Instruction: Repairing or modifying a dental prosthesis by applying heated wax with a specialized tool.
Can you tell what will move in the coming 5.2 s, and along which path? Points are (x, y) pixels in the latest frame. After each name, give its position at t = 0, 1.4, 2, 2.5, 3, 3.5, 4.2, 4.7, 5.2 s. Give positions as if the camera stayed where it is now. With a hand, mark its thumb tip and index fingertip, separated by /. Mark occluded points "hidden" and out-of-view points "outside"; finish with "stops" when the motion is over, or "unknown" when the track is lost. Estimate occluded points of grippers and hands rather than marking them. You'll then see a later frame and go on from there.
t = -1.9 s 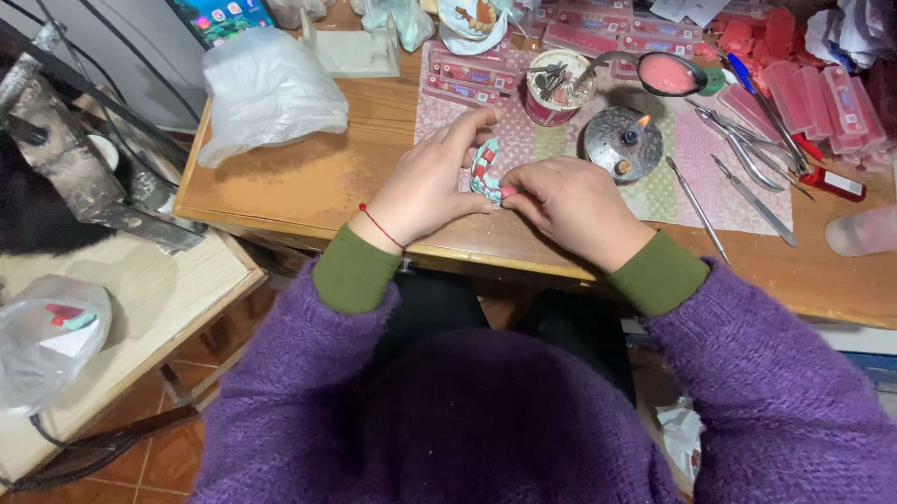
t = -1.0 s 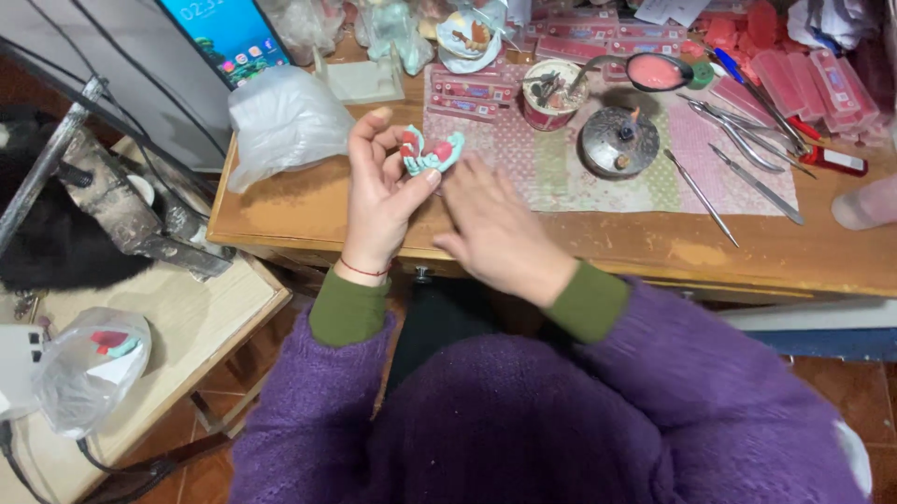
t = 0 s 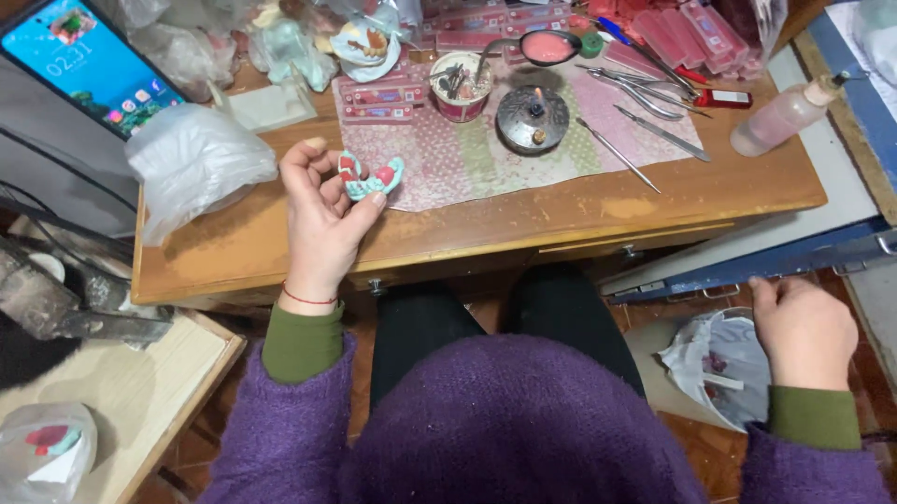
round metal alcohol burner: (531, 120) (533, 109) (532, 105) (526, 101) (524, 112) stops
left hand: (377, 196)/(324, 145) (396, 199)/(332, 144) (393, 197)/(328, 144) (391, 197)/(329, 142) (379, 190)/(319, 140) stops
right hand: (755, 283)/(776, 301) (499, 156)/(498, 149) (493, 150)/(500, 144) (504, 147)/(505, 143) (415, 154)/(421, 151) (416, 164)/(415, 153) (413, 167)/(422, 159) stops

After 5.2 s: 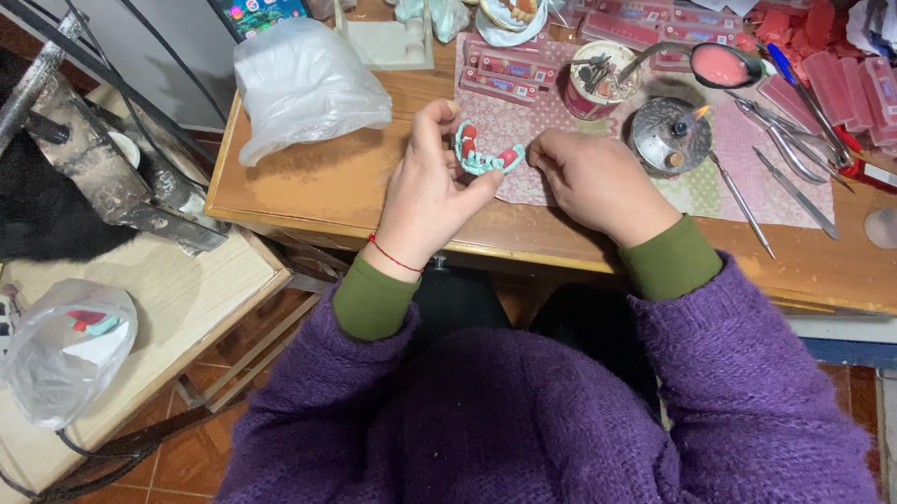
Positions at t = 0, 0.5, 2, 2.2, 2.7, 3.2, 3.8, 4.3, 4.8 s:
mint-green dental model with pink wax: (486, 154) (486, 153) (481, 159) (480, 159) (478, 158) (478, 158) (479, 150) (470, 153) (517, 152)
left hand: (497, 174)/(449, 107) (497, 173)/(449, 109) (488, 178)/(446, 113) (487, 177)/(445, 114) (487, 177)/(443, 115) (485, 178)/(444, 116) (484, 173)/(444, 113) (477, 175)/(438, 115) (511, 183)/(487, 94)
right hand: (536, 161)/(537, 157) (556, 156)/(557, 155) (748, 52)/(756, 47) (741, 58)/(760, 57) (739, 31)/(748, 42) (731, 52)/(750, 51) (521, 248)/(526, 186) (607, 284)/(680, 214) outside

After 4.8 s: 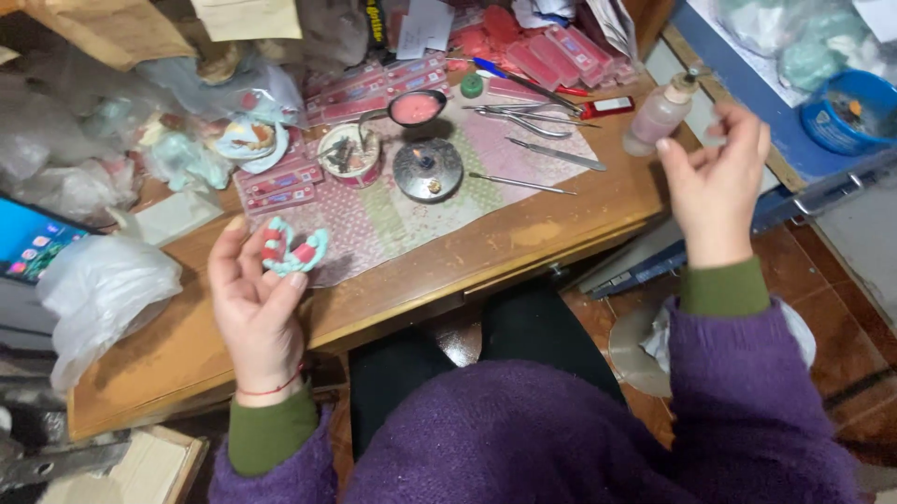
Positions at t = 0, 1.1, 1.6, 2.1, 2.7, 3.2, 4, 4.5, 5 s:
mint-green dental model with pink wax: (293, 249) (279, 227) (279, 232) (272, 238) (265, 240) (280, 248) (282, 249) (290, 244) (275, 243)
translucent plastic torch bottle: (660, 115) (319, 260) (310, 262) (318, 255) (291, 289) (297, 291) (283, 293) (285, 291) (303, 279)
left hand: (299, 276)/(241, 223) (278, 254)/(235, 204) (287, 261)/(219, 211) (320, 259)/(186, 245) (310, 251)/(182, 253) (320, 262)/(192, 264) (318, 261)/(213, 235) (320, 263)/(222, 236) (319, 249)/(190, 240)
right hand: (669, 147)/(709, 127) (348, 284)/(353, 223) (343, 285)/(348, 221) (351, 279)/(356, 220) (331, 316)/(328, 251) (336, 322)/(332, 259) (323, 328)/(324, 255) (322, 320)/(327, 256) (337, 305)/(346, 236)

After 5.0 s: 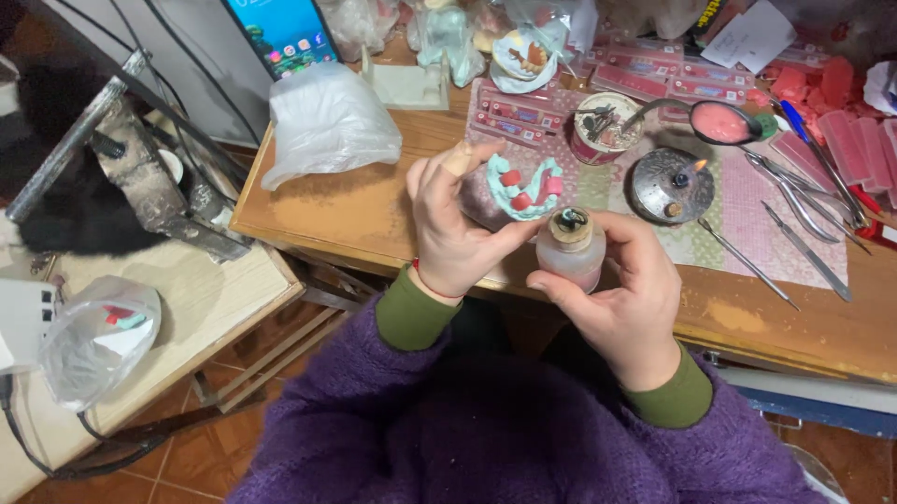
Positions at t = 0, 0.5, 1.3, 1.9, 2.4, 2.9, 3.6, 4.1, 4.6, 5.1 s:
mint-green dental model with pink wax: (523, 188) (514, 181) (450, 186) (309, 192) (220, 226) (312, 204) (392, 186) (375, 196) stops
translucent plastic torch bottle: (570, 252) (559, 250) outside hidden hidden hidden hidden hidden hidden hidden
left hand: (542, 212)/(469, 143) (542, 209)/(462, 142) (470, 223)/(384, 135) (326, 224)/(233, 138) (247, 255)/(152, 180) (334, 237)/(291, 143) (395, 219)/(401, 166) (344, 218)/(346, 188) (339, 218)/(346, 190) (337, 217)/(343, 190)
right hand: (533, 277)/(587, 220) (525, 273)/(579, 225) outside (565, 322)/(578, 284) (377, 266)/(412, 184) (365, 301)/(346, 290) (431, 186)/(431, 176) (426, 200)/(390, 185) (429, 197)/(395, 185) (438, 198)/(397, 189)

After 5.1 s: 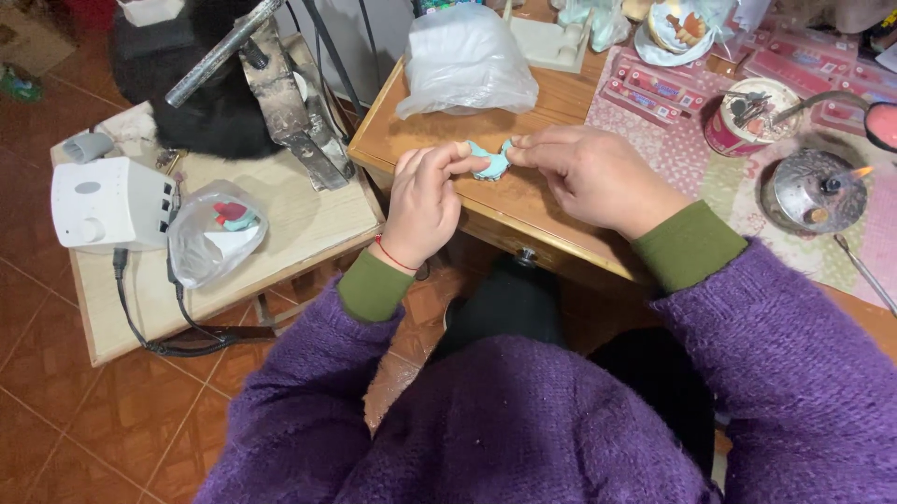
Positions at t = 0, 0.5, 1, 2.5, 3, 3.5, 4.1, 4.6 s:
mint-green dental model with pink wax: (489, 161) (482, 166) (486, 166) (733, 256) (703, 217) (759, 191) (758, 191) (765, 193)
slim metal wax spatula: (866, 273) (866, 273) (866, 273) (866, 273) outside outside outside outside
left hand: (445, 177)/(461, 151) (437, 183)/(441, 136) (472, 183)/(461, 130) (712, 294)/(730, 191) (691, 259)/(695, 154) (751, 234)/(758, 133) (745, 229)/(771, 136) (747, 229)/(769, 137)
right hand: (552, 176)/(514, 159) (540, 179)/(501, 163) (556, 162)/(514, 135) (766, 295)/(774, 271) outside outside outside outside

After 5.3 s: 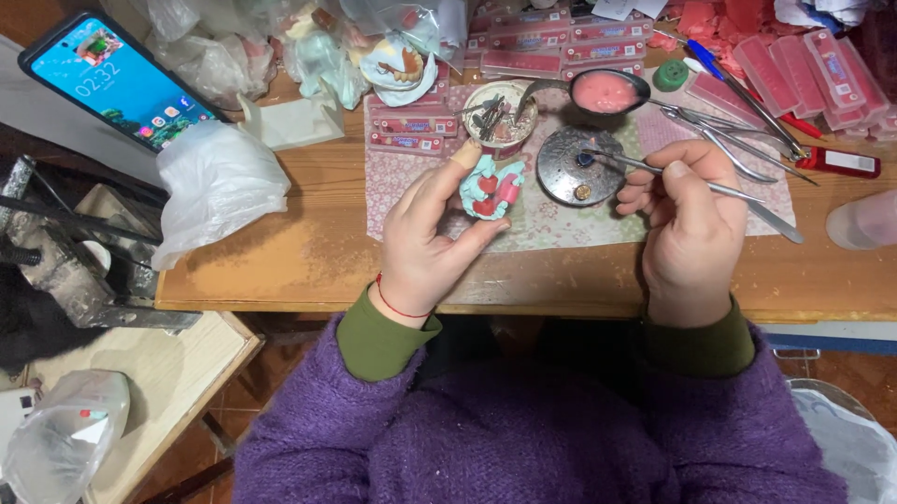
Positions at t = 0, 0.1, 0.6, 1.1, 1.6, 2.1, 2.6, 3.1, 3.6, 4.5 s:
slim metal wax spatula: (676, 176) (675, 177) (671, 176) (669, 176) (669, 176) (668, 177) (691, 146) (685, 145) stops
left hand: (505, 223)/(472, 145) (505, 223)/(472, 145) (498, 232)/(457, 139) (487, 233)/(454, 135) (482, 234)/(462, 135) (495, 232)/(461, 138) (500, 231)/(465, 137) (504, 236)/(469, 141) stops
right hand: (678, 167)/(663, 158) (678, 167)/(663, 159) (676, 164)/(662, 158) (673, 167)/(662, 159) (674, 168)/(663, 161) (673, 168)/(662, 161) (701, 137)/(689, 128) (695, 142)/(683, 130) (691, 143)/(677, 130) (701, 135)/(678, 122)

